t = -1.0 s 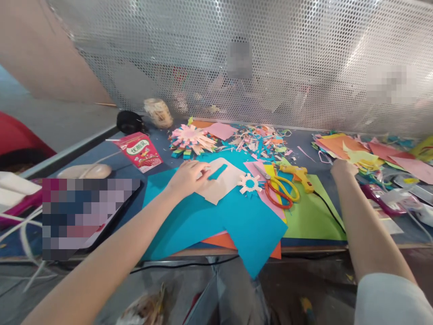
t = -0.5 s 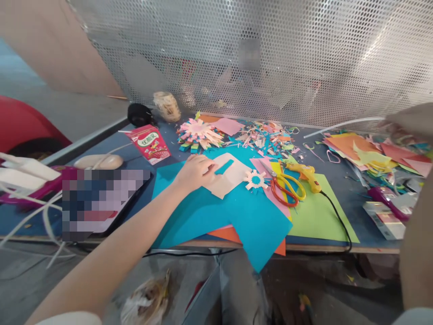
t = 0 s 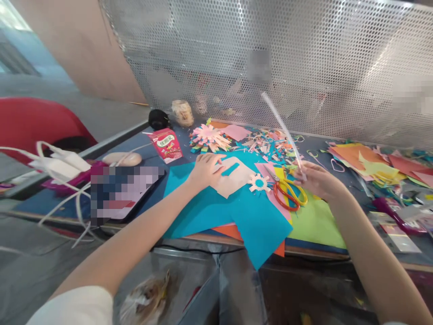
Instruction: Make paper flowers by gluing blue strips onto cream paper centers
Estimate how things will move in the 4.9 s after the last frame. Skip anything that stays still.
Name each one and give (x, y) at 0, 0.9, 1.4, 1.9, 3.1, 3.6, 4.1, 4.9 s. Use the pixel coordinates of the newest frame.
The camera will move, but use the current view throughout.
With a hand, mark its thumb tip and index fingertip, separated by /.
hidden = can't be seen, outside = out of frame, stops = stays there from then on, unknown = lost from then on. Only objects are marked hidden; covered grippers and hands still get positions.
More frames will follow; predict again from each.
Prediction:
yellow hot glue gun: (296, 171) (311, 180) (314, 177) (309, 177) (317, 175) (317, 168) (295, 155) (281, 160)
long translucent glue stick: (286, 129) (365, 143) hidden hidden (359, 174) (363, 177) (349, 160) (331, 167)
left hand: (225, 165)/(225, 162) (314, 190)/(307, 171) (319, 190)/(312, 171) (304, 181)/(304, 175) (308, 177)/(311, 172) (309, 168)/(319, 165) (245, 149)/(249, 140) unknown
right hand: (301, 167)/(295, 165) (323, 163)/(323, 162) unknown

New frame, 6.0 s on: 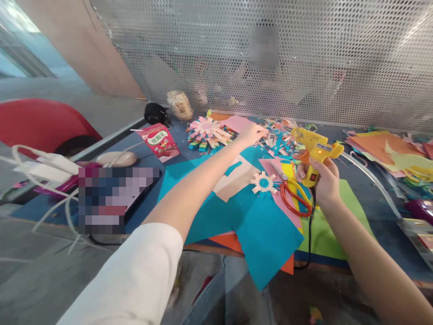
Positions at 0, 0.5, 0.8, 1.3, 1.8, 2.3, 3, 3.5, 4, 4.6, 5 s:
yellow hot glue gun: (315, 148) (311, 153) (306, 155) (308, 154) (330, 149) (307, 155) (288, 167) (284, 169) (281, 173) (273, 175) (274, 175)
long translucent glue stick: (375, 179) (374, 184) (370, 185) (371, 182) (391, 183) (381, 193) (386, 225) (384, 229) (362, 222) (328, 208) (328, 207)
left hand: (272, 133)/(267, 140) (231, 146)/(233, 132) (234, 161)/(234, 152) (236, 141)/(237, 152) (268, 128)/(269, 118) (233, 128)/(237, 127) (238, 171)/(238, 167) (234, 166)/(233, 161) (240, 163)/(239, 159) (242, 171)/(242, 172) (242, 173)/(242, 172)
right hand: (308, 159)/(311, 159) (300, 162)/(301, 161) (296, 164)/(295, 165) (297, 163)/(297, 162) (312, 160)/(310, 161) (294, 165)/(289, 168) (278, 179)/(274, 172) (276, 181)/(274, 174) (274, 185)/(271, 184) (271, 189)/(271, 191) (271, 190)/(272, 192)

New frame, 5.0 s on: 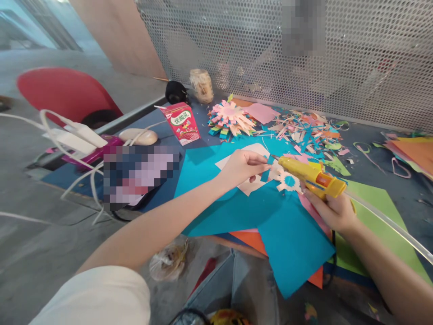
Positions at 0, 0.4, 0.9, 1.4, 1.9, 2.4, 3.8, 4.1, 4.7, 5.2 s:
yellow hot glue gun: (313, 176) (313, 175) (324, 166) (331, 157) (323, 159) hidden (311, 161) stops
long translucent glue stick: (394, 227) (394, 226) (419, 216) (421, 199) (402, 198) hidden (391, 191) stops
cream gear-shaped paper center: (290, 181) (290, 181) (290, 181) (290, 181) (290, 181) (290, 181) (290, 181) (290, 186) (310, 188) (290, 182)
blue paper strip: (270, 160) (270, 159) (270, 160) (266, 151) (265, 151) (266, 153) (259, 153) (257, 154) (257, 154) (262, 161)
left hand: (270, 168)/(268, 167) (270, 167)/(269, 166) (272, 165)/(271, 166) (267, 156)/(265, 157) (266, 157)/(265, 158) (268, 159)/(266, 160) (264, 157)/(267, 152) (263, 157)/(266, 152) (266, 158)/(269, 154) (271, 165)/(271, 164)
right hand: (304, 192)/(300, 193) (305, 192)/(305, 196) (313, 180)/(303, 181) (319, 163)/(323, 172) (320, 161)/(323, 167) unknown

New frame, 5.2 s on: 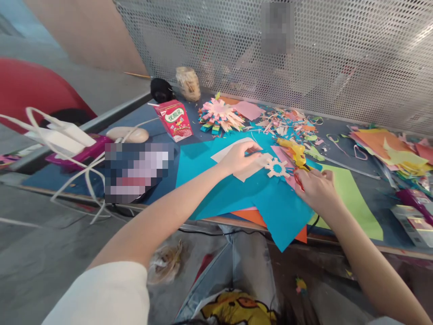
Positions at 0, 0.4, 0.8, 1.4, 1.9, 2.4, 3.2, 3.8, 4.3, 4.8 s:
cream gear-shaped paper center: (277, 168) (277, 168) (276, 168) (274, 174) (272, 146) (271, 154) (275, 158) (272, 163) stops
blue paper strip: (253, 152) (254, 151) (255, 149) (257, 155) (256, 148) (258, 147) (246, 136) (255, 146) (256, 150) (257, 152)
left hand: (261, 155)/(261, 154) (261, 155)/(261, 156) (260, 152)/(260, 151) (263, 160)/(264, 158) (264, 153)/(263, 149) (263, 154)/(263, 151) (253, 141)/(255, 135) (261, 153)/(262, 143) (261, 157)/(263, 147) (261, 159)/(265, 150)
right hand: (294, 180)/(298, 180) (299, 179)/(300, 175) (274, 178)/(274, 173) (282, 166)/(278, 165) (282, 151)/(287, 145) (270, 156)/(276, 155) (275, 162)/(278, 154) (273, 160)/(280, 160) (272, 162)/(279, 159) (272, 164)/(272, 157)

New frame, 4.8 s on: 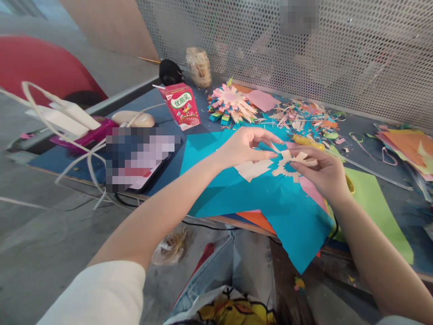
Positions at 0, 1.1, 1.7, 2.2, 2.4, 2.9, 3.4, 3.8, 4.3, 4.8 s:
cream gear-shaped paper center: (290, 166) (297, 170) (295, 172) (295, 173) (294, 174) (289, 174) (288, 170) (288, 168) (294, 161) (275, 123)
blue paper strip: (272, 148) (275, 170) (272, 178) (273, 179) (276, 175) (272, 175) (283, 142) (286, 139) (278, 179) (272, 147)
left hand: (277, 156)/(281, 146) (285, 182)/(291, 174) (283, 173)/(291, 174) (282, 174)/(289, 173) (287, 182)/(293, 170) (285, 187)/(287, 171) (280, 152)/(279, 138) (281, 141)/(280, 139) (292, 159)/(286, 163) (265, 135)/(258, 130)
right hand: (288, 163)/(289, 155) (300, 180)/(297, 182) (298, 183)/(293, 186) (299, 181)/(294, 183) (299, 180)/(294, 182) (295, 181)/(290, 182) (288, 165)/(298, 161) (289, 163)/(297, 150) (298, 167)/(291, 169) (322, 145)/(327, 150)

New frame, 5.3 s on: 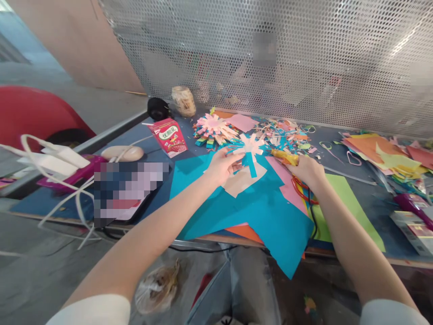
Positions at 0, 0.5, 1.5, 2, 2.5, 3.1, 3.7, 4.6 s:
yellow hot glue gun: (288, 159) (285, 159) (274, 161) (275, 160) (276, 160) (276, 162) (284, 155) (284, 160)
long translucent glue stick: (349, 176) (348, 178) (344, 183) (344, 183) (344, 182) (343, 185) (347, 177) (350, 190)
cream gear-shaped paper center: (252, 145) (244, 142) (243, 142) (244, 142) (244, 142) (243, 141) (240, 139) (255, 149)
blue paper strip: (252, 165) (249, 161) (249, 163) (249, 163) (248, 163) (247, 162) (246, 158) (255, 169)
left hand: (245, 154)/(239, 151) (242, 151)/(235, 148) (242, 152)/(236, 145) (242, 153)/(236, 147) (242, 152)/(236, 146) (241, 151)/(236, 144) (239, 149)/(231, 144) (248, 157)/(243, 152)

